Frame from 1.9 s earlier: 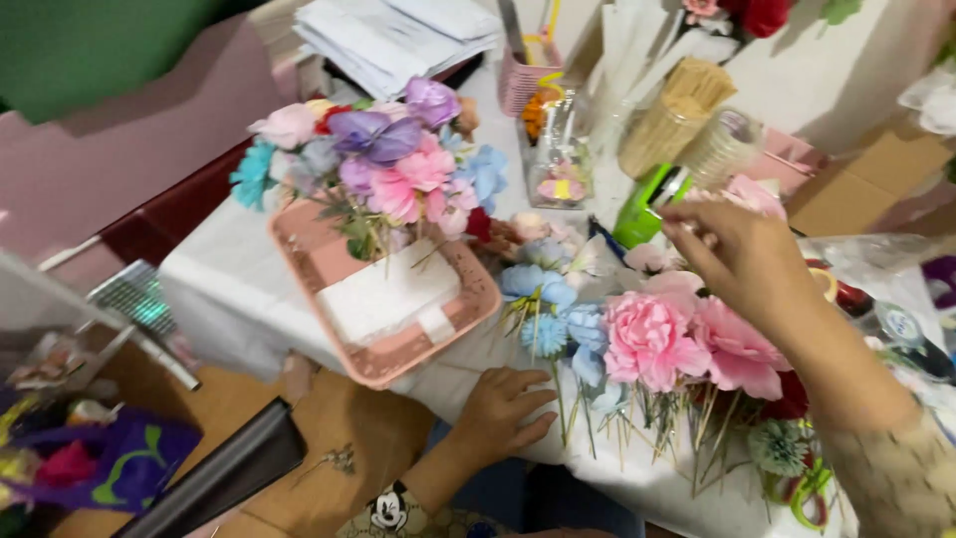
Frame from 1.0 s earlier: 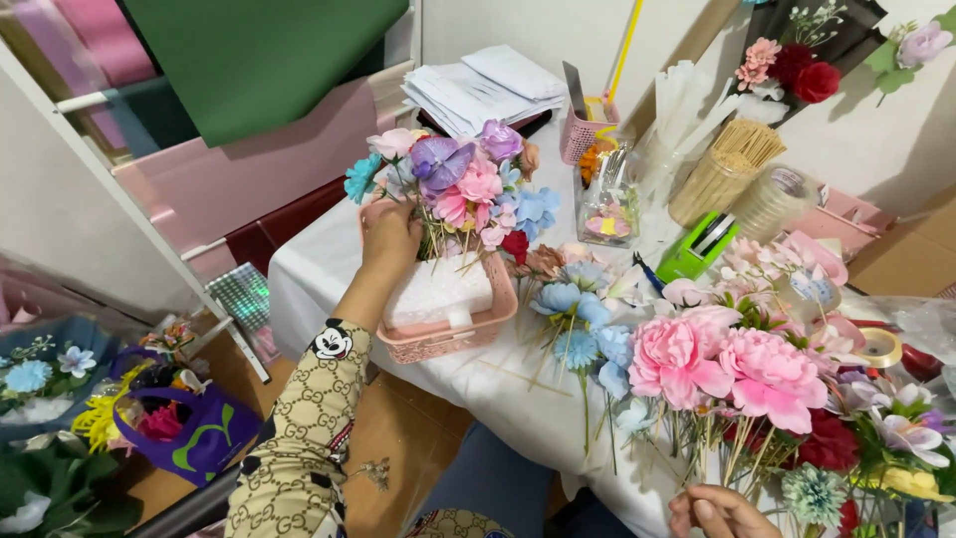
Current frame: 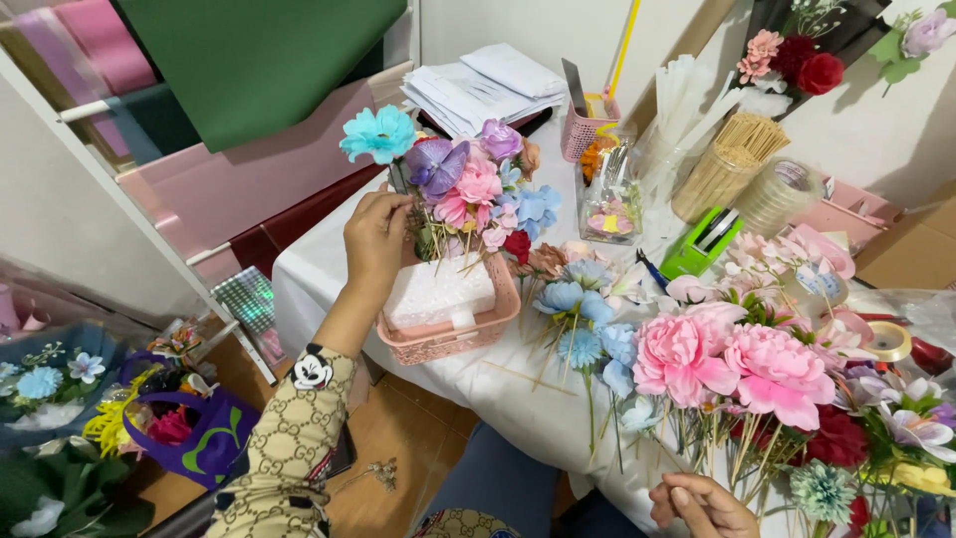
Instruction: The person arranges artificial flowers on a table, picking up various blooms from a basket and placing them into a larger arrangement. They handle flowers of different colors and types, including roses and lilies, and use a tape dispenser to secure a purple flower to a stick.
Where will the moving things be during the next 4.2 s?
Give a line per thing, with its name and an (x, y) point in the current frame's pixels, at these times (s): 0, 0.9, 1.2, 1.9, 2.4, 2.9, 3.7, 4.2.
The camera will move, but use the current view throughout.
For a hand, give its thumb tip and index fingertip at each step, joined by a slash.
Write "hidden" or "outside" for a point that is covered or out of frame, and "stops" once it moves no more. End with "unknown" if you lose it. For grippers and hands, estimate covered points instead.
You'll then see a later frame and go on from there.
turquoise artificial flower: (378, 136) (734, 477) (639, 373) (629, 300) stops
purple artificial orchid on a stick: (436, 164) (436, 164) (436, 164) (436, 164) (436, 164) (451, 146) (552, 224) (623, 481)
left hand: (402, 210)/(411, 200) (689, 521)/(706, 523) (628, 441)/(624, 430) (583, 325)/(574, 333) (437, 199)/(435, 199) (466, 170)/(460, 160) (539, 252)/(543, 256) (618, 485)/(607, 488)
right hand: (673, 490)/(663, 477) (668, 533)/(666, 522) (629, 489)/(626, 464) (634, 477)/(620, 464) (630, 477)/(619, 465) (623, 471)/(611, 461) (628, 470)/(614, 457) (618, 500)/(615, 491)

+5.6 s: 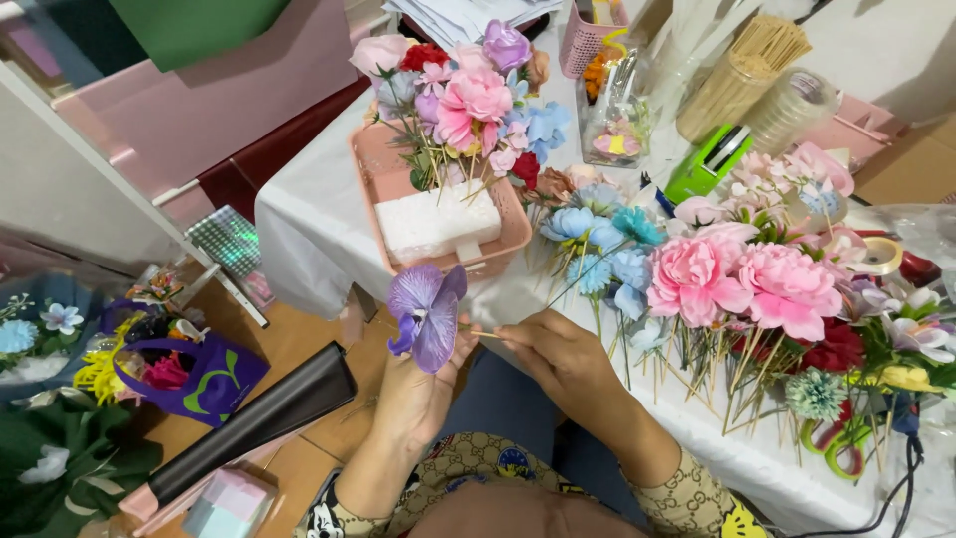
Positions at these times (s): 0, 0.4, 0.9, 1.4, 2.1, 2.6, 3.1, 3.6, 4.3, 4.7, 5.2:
purple artificial orchid on a stick: (427, 314) (451, 313) (483, 284) (549, 280) (659, 327) (671, 320) (551, 271) (485, 265) (446, 231) (410, 183) (406, 273)
green tape dispenser: (708, 164) (708, 164) (708, 164) (708, 164) (708, 164) (708, 164) (708, 164) (710, 155) (732, 118) (680, 153) (479, 285)
left hand: (455, 329)/(452, 311) (466, 330)/(473, 321) (482, 315)/(484, 307) (547, 322)/(547, 309) (627, 356)/(626, 347) (645, 363)/(642, 351) (553, 305)/(559, 304) (497, 300)/(497, 290) (462, 263)/(463, 261) (431, 217)/(433, 219) (425, 312)/(433, 310)
right hand: (514, 347)/(498, 330) (537, 351)/(518, 331) (543, 344)/(527, 327) (561, 347)/(552, 330) (643, 369)/(630, 361) (651, 367)/(637, 362) (730, 199)/(723, 201) (674, 151)/(705, 175) (754, 121)/(761, 122) (718, 200)/(733, 169) (509, 324)/(525, 286)

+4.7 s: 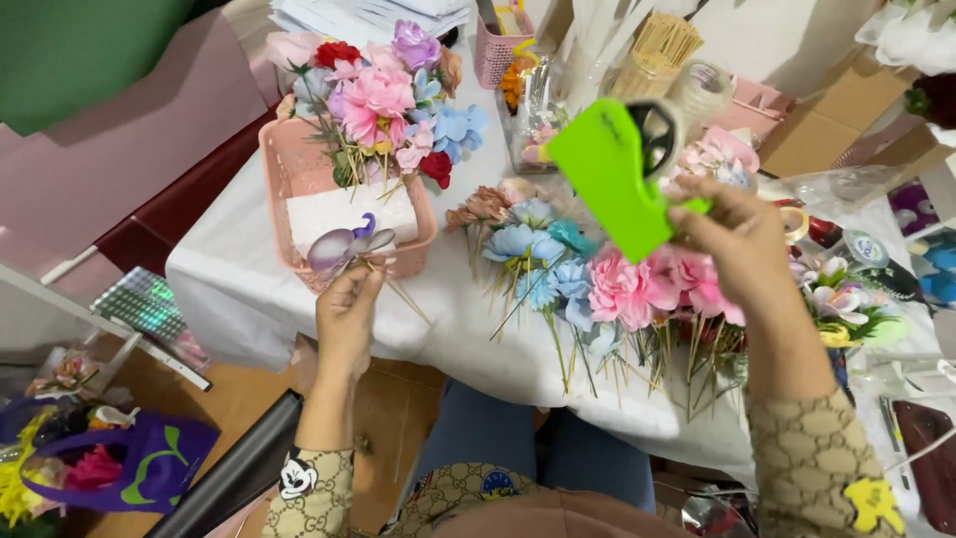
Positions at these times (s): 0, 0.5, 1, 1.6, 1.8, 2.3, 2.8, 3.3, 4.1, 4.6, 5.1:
purple artificial orchid on a stick: (351, 245) (366, 340) (425, 313) (436, 317) (441, 321) (438, 323) (432, 321) (436, 318) (431, 320) (466, 319) (473, 317)
green tape dispenser: (620, 176) (440, 331) (461, 312) stops
left hand: (380, 269)/(382, 271) (389, 371)/(398, 367) (447, 340)/(455, 340) (457, 350)/(466, 349) (461, 350)/(469, 351) (464, 350)/(471, 354) (458, 347)/(466, 353) (460, 347)/(468, 350) (462, 354)/(468, 349) (489, 364)/(496, 359) (491, 354)/(497, 353)
right hand: (663, 220)/(671, 185) (479, 364)/(489, 321) (471, 358)/(492, 316) (483, 320)/(482, 320) (483, 320)/(480, 324) (492, 314)/(485, 317) (502, 351)/(499, 360) (497, 353)/(505, 356) (493, 408)/(499, 409) (501, 441)/(508, 441) (532, 411)/(534, 409)

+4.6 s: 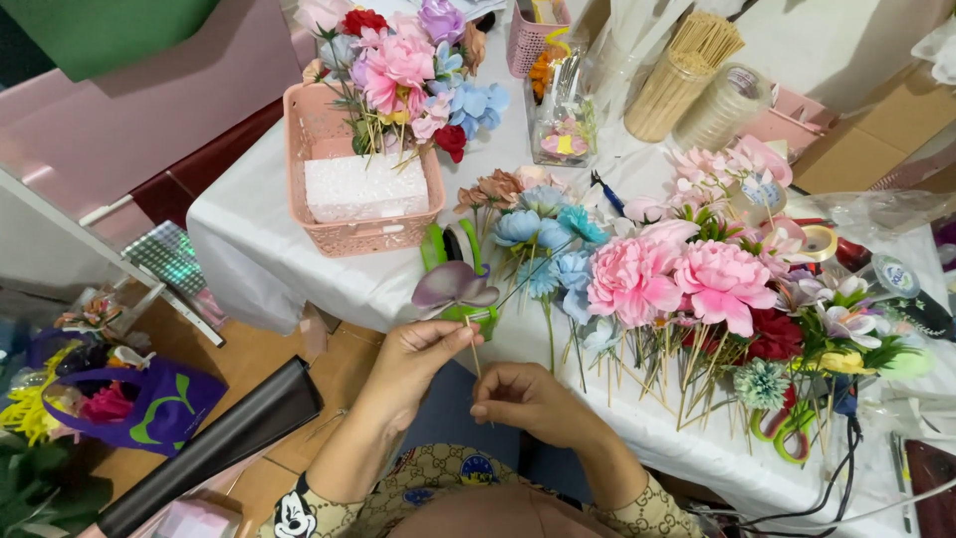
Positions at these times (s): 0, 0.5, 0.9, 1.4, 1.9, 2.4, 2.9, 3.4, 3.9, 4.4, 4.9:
purple artificial orchid on a stick: (454, 287) (461, 285) (473, 292) (479, 300) (478, 310) (477, 310) (488, 321) (491, 322) (492, 328) (498, 315) (494, 313)
left hand: (471, 334)/(479, 331) (474, 324)/(481, 325) (487, 332)/(491, 335) (487, 336)/(483, 336) (482, 337)/(477, 334) (479, 343)/(482, 344) (501, 356)/(502, 369) (499, 357)/(497, 378) (496, 363)/(492, 389) (492, 352)/(492, 364) (481, 350)/(480, 345)
right hand: (473, 409)/(481, 411) (508, 384)/(510, 383) (486, 341)/(486, 340) (486, 334)/(487, 334) (475, 328)/(475, 333) (481, 331)/(512, 341) (488, 342)/(503, 363) (495, 349)/(487, 359) (498, 359)/(488, 366) (488, 342)/(481, 345) (473, 335)/(469, 333)

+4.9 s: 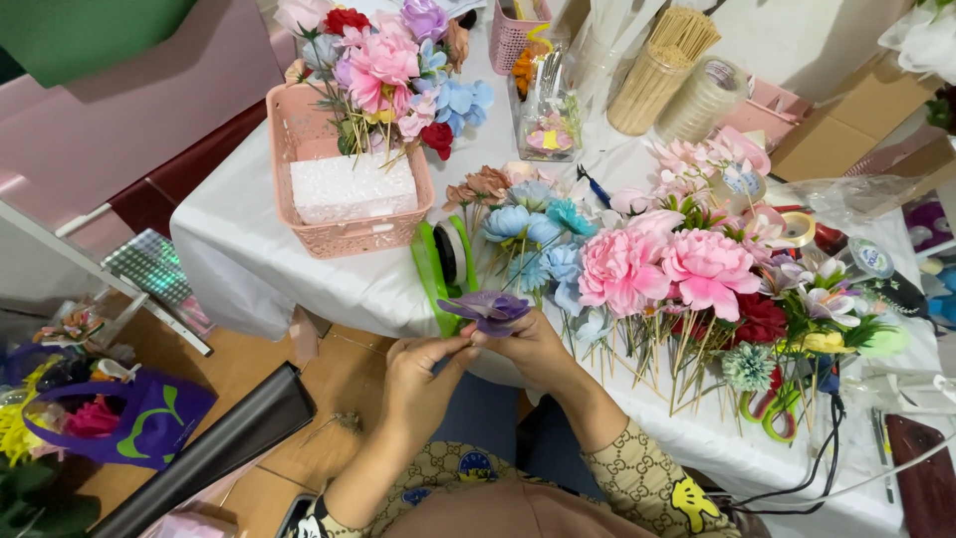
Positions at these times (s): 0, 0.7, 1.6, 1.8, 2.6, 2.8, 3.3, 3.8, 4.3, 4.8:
purple artificial orchid on a stick: (487, 309) (481, 289) (498, 312) (493, 297) (526, 299) (525, 300) (528, 293) (538, 314) (531, 325) (518, 348)
left hand: (476, 347)/(474, 342) (470, 336)/(476, 339) (478, 355)/(487, 370) (481, 342)/(487, 358) (510, 353)/(503, 313) (508, 330)/(515, 325) (516, 342)/(512, 317) (509, 342)/(512, 332) (511, 354)/(512, 350) (513, 372)/(489, 400)
right hand: (468, 332)/(463, 330) (484, 347)/(462, 321) (484, 338)/(471, 338) (496, 336)/(492, 348) (526, 328)/(513, 328) (520, 326)/(512, 322) (527, 324)/(517, 321) (518, 327)/(516, 304) (515, 335)/(521, 346) (510, 344)/(513, 347)

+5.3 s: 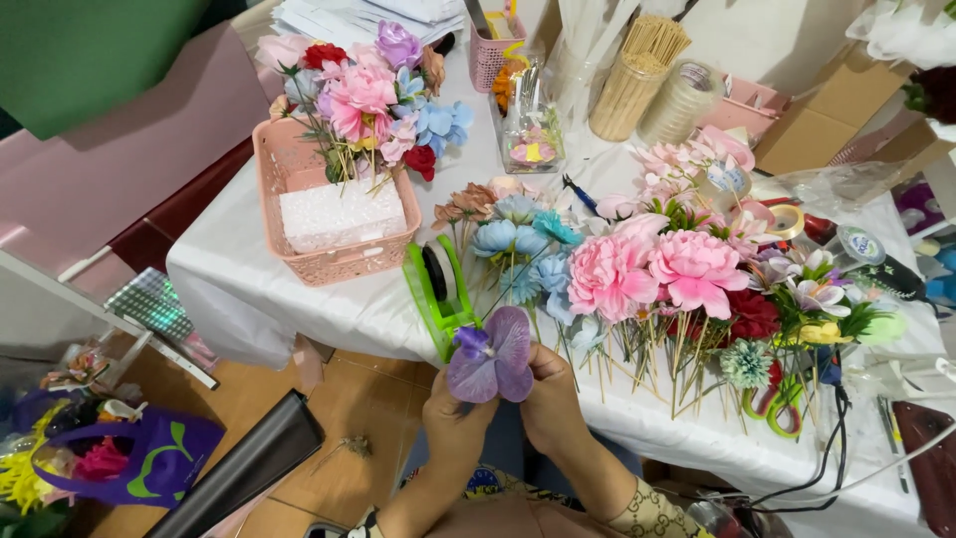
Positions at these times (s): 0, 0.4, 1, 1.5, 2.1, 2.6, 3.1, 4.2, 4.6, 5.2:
purple artificial orchid on a stick: (490, 356) (485, 354) (446, 323) (451, 315) (480, 327) (468, 316) (467, 327) (374, 313) (392, 304) (408, 299)
left hand: (496, 389)/(493, 396) (501, 381)/(494, 364) (468, 347)/(471, 348) (472, 345)/(478, 335) (473, 351)/(482, 353) (475, 366)/(481, 345) (479, 370)/(481, 353) (395, 355)/(398, 337) (416, 333)/(427, 322) (418, 326)/(430, 317)
right hand: (496, 368)/(502, 367) (497, 369)/(512, 376) (490, 381)/(471, 377) (486, 380)/(473, 371) (492, 381)/(478, 374) (487, 385)/(474, 384) (485, 399)/(473, 398) (484, 317)/(479, 308) (457, 300)/(460, 306) (474, 312)/(479, 317)

